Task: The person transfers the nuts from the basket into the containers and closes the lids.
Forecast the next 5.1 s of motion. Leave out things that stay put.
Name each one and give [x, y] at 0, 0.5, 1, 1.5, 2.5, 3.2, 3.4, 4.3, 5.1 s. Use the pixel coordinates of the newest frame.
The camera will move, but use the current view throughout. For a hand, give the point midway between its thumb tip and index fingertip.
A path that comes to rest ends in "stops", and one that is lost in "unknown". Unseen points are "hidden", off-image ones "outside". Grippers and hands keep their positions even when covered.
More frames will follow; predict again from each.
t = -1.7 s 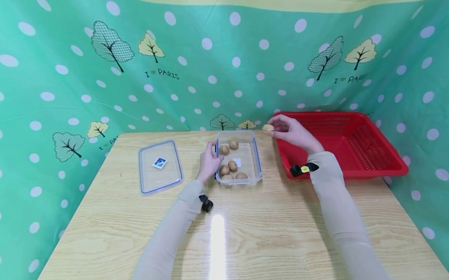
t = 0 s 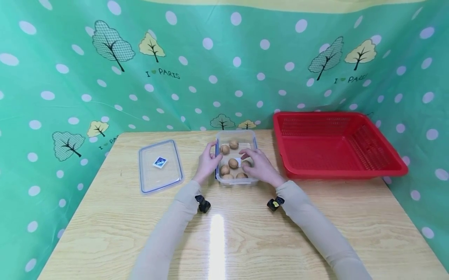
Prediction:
clear plastic lid with blue rim: [160, 166] [160, 166] [160, 166] [160, 166] [161, 166] [166, 165] [166, 163] [176, 153] [202, 148]
left hand: [217, 147] [191, 151] [164, 156] [142, 164] [138, 170] [139, 166] [141, 164] [155, 153] [180, 150]
right hand: [239, 161] [231, 153] [212, 153] [201, 159] [176, 167] [181, 162] [182, 161] [191, 152] [219, 141]

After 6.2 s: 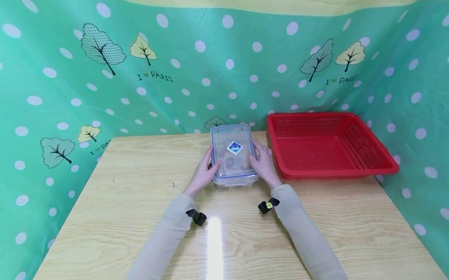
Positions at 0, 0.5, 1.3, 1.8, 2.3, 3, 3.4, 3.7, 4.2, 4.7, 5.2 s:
clear plastic lid with blue rim: [234, 152] [233, 154] [230, 154] [226, 152] stops
clear plastic container with blue latches: [234, 161] [234, 160] [230, 159] [226, 157] stops
left hand: [213, 153] [212, 153] [208, 153] [204, 152] stops

